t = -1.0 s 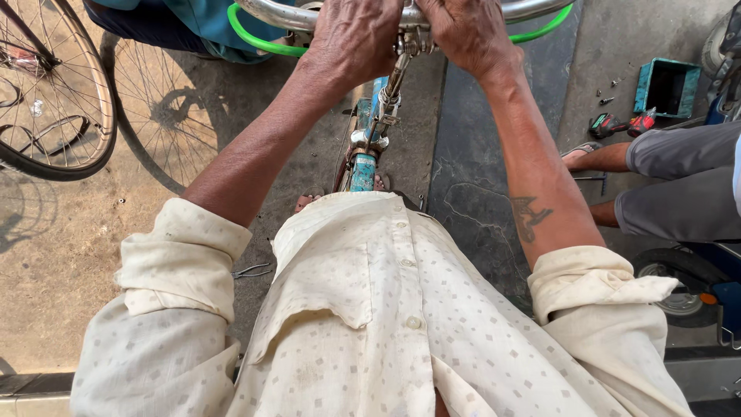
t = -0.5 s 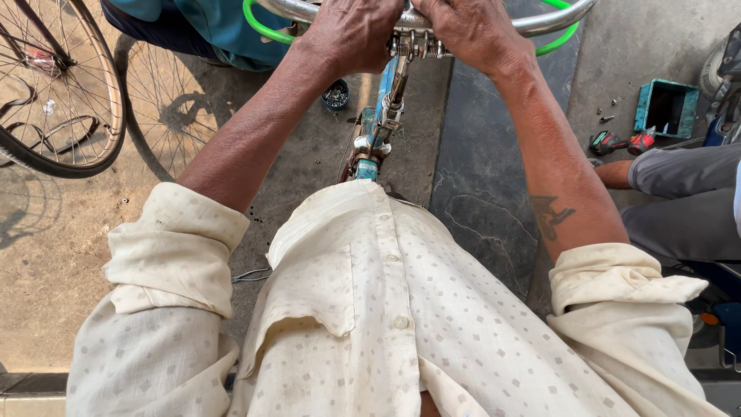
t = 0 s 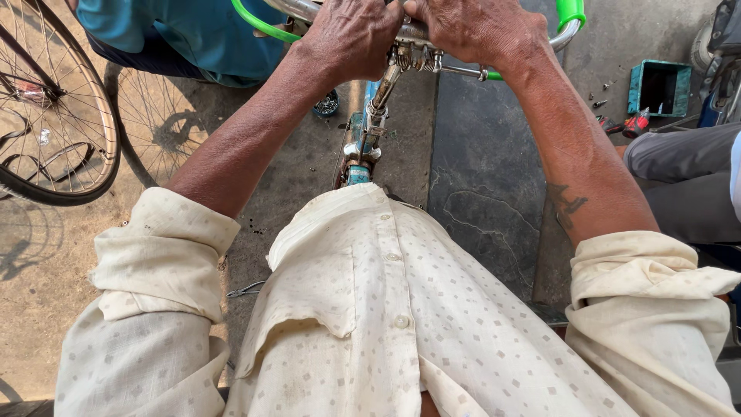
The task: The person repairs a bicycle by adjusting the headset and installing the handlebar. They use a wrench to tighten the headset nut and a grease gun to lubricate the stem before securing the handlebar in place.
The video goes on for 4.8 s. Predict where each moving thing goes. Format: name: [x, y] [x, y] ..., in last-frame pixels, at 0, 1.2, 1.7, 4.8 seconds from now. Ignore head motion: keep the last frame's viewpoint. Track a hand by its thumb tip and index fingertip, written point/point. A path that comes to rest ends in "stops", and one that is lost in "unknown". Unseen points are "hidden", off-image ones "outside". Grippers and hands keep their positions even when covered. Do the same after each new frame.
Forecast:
chrome handlebar with green grips: [411, 32] [405, 32] [388, 53] [403, 47]
left hand: [371, 47]/[382, 16] [367, 43]/[376, 22] [366, 70]/[366, 43] [354, 61]/[377, 28]
right hand: [416, 8]/[425, 7] [417, 77]/outside [424, 81]/[399, 8] [436, 22]/[438, 37]

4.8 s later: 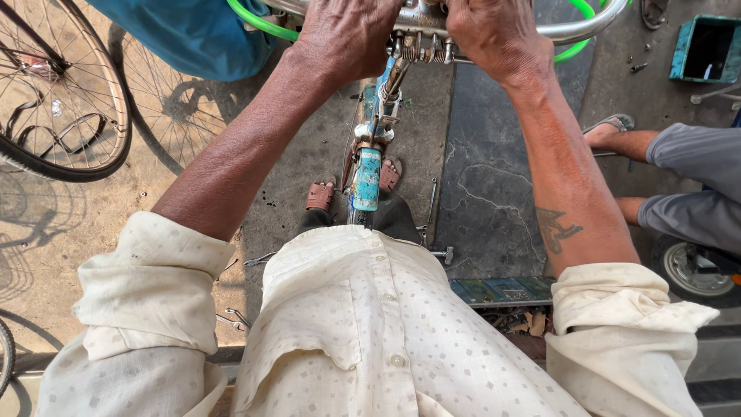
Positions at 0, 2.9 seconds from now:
chrome handlebar with green grips: [419, 21] [405, 28]
left hand: [366, 37]/outside [363, 48]/[379, 15]

